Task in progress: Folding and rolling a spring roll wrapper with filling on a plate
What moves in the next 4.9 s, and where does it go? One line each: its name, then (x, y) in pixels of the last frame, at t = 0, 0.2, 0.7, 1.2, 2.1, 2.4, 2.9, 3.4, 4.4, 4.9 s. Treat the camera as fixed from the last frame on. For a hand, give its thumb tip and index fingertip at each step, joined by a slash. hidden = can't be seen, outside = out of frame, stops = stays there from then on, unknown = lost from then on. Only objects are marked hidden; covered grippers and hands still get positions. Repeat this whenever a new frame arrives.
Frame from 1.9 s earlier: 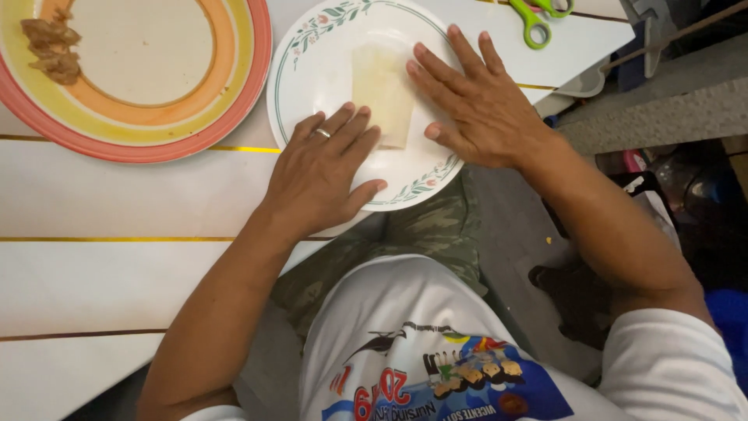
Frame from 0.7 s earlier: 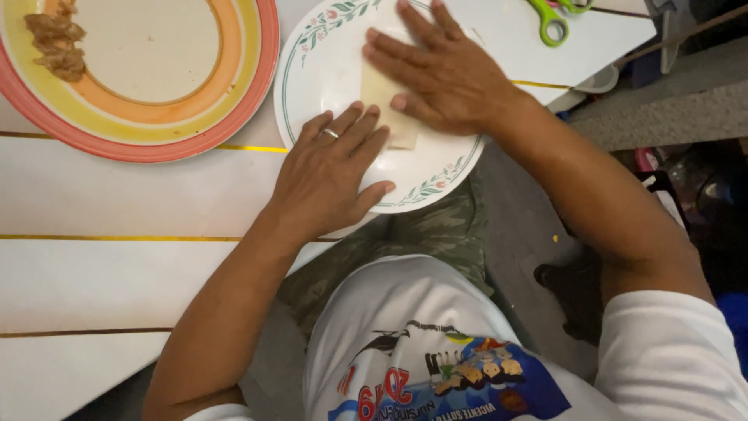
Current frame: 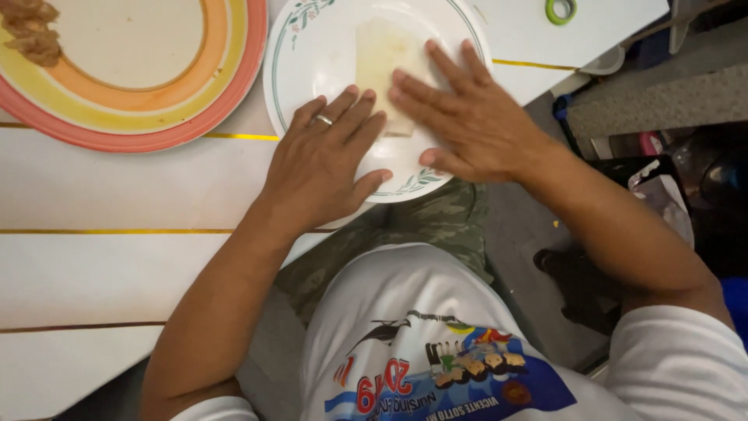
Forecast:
left hand: (385, 173)/(379, 118) (385, 171)/(379, 118) (385, 173)/(380, 118) (385, 172)/(382, 112) (386, 173)/(385, 119) (386, 173)/(385, 119) (384, 174)/(385, 119) (385, 174)/(386, 118) (386, 173)/(386, 117) (384, 170)/(383, 102)
right hand: (425, 154)/(396, 81) (434, 135)/(413, 61) (422, 117)/(405, 43) (453, 66)/(447, 25) (433, 19)/(444, 30) (442, 4)/(442, 10) unknown

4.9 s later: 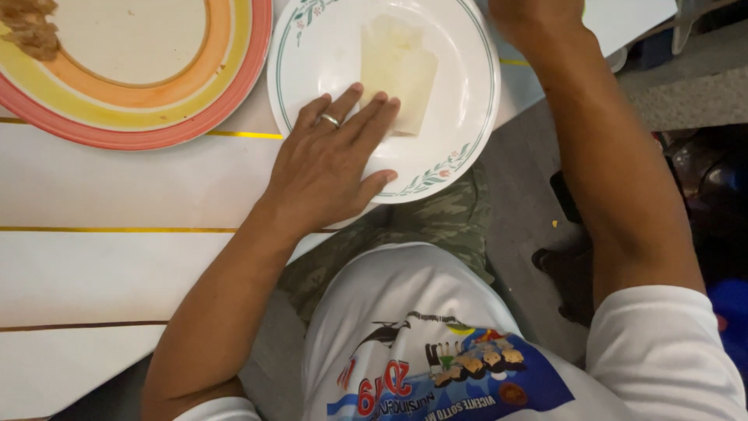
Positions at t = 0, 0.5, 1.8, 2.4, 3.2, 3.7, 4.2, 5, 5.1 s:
pale spring roll wrapper with filling: (397, 76) (400, 84) (400, 88) (397, 91) (393, 83) (395, 80) (394, 80) (403, 85) (404, 88)
left hand: (390, 173)/(391, 105) (385, 173)/(390, 95) (363, 133)/(381, 127) (366, 146)/(374, 135) (355, 150)/(373, 128) (358, 151)/(374, 125) (379, 152)/(375, 106) (368, 128)/(364, 125) (373, 129)/(365, 127)

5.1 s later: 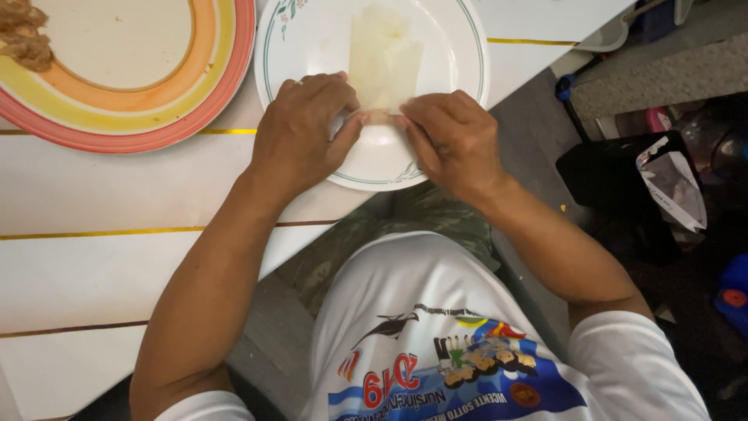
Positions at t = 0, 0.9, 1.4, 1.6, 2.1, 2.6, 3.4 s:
left hand: (358, 115)/(350, 113) (369, 127)/(360, 110) (342, 117)/(366, 104) (342, 115)/(366, 106) (347, 117)/(369, 113) (343, 116)/(367, 112) (337, 120)/(370, 108)
right hand: (400, 117)/(404, 110) (383, 141)/(385, 119) (409, 96)/(407, 79) (403, 96)/(403, 76) (397, 97)/(397, 62) (407, 87)/(388, 55) (408, 95)/(382, 68)

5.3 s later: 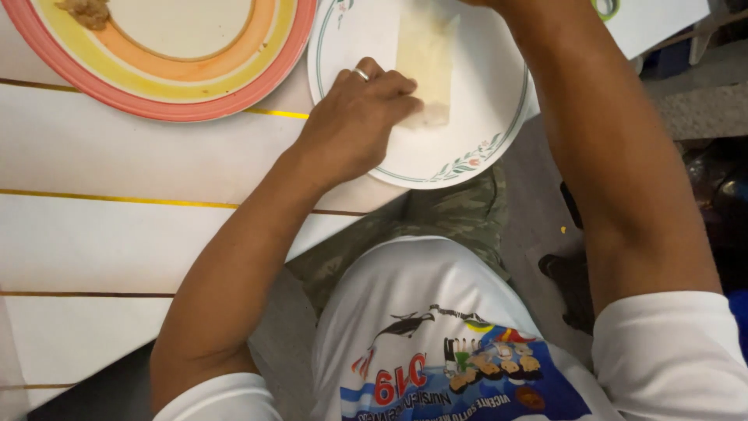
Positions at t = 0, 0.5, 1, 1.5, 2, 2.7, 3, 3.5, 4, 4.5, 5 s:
pale spring roll wrapper with filling: (425, 68) (422, 75) (424, 79) (423, 75) (422, 73) (427, 80) (429, 79) (427, 79) (425, 76) (425, 75) (421, 82)
left hand: (377, 112)/(415, 106) (372, 113)/(413, 108) (379, 110)/(414, 104) (390, 105)/(415, 105) (394, 110)/(414, 104) (397, 105)/(418, 103) (397, 105)/(418, 106) (404, 128)/(411, 117) (405, 119)/(409, 117) stops

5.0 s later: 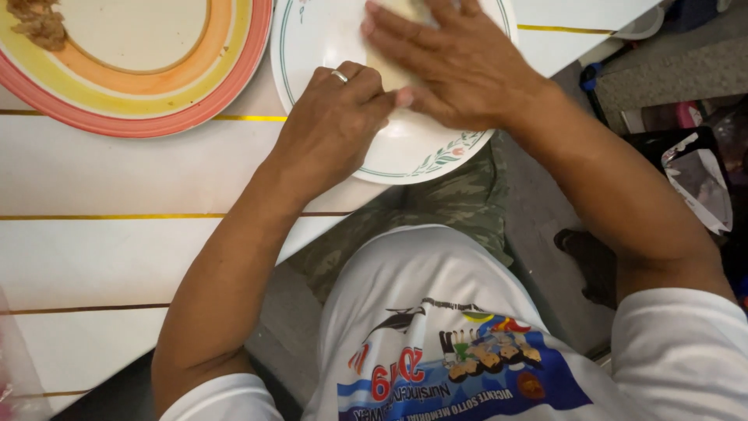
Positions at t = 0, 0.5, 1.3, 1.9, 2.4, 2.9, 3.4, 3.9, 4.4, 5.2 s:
pale spring roll wrapper with filling: (394, 68) (394, 57) (400, 61) (402, 57) (402, 55) (401, 58) (400, 56) (400, 53) (399, 51) (398, 43)
left hand: (377, 106)/(403, 90) (375, 111)/(383, 106) (382, 120)/(385, 107) (372, 102)/(381, 109) (381, 97)/(394, 100) (380, 99)/(393, 97) (376, 83)/(393, 89) (372, 89)/(386, 82) (381, 82)/(360, 94) (381, 72)/(380, 61)

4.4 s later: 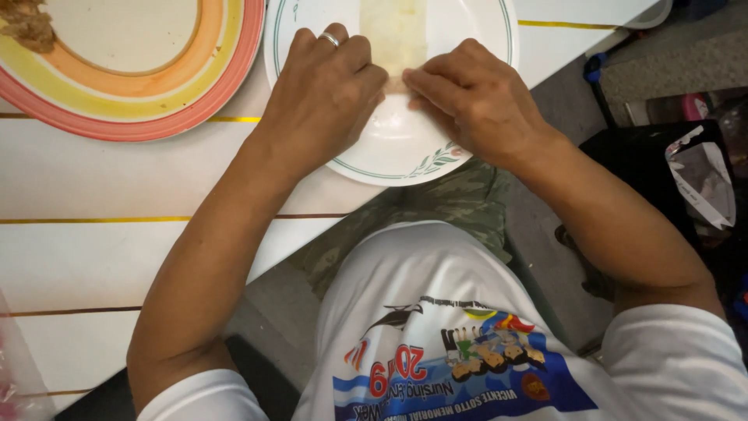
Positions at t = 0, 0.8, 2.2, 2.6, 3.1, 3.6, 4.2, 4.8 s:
pale spring roll wrapper with filling: (394, 49) (393, 40) (395, 34) (394, 30) (396, 28) (388, 32) (391, 27) (402, 24)
left hand: (376, 80)/(354, 93) (376, 70)/(375, 59) (373, 66)/(356, 68) (376, 69)/(361, 55) (370, 60)/(363, 51) (368, 63)/(369, 44) (371, 53)/(364, 45) (379, 53)/(377, 36)
right hand: (410, 94)/(410, 70) (409, 80)/(414, 60) (417, 78)/(425, 31) (403, 63)/(410, 45) (407, 71)/(415, 35) (393, 19)/(386, 2) (403, 68)/(404, 42) (415, 60)/(416, 9)

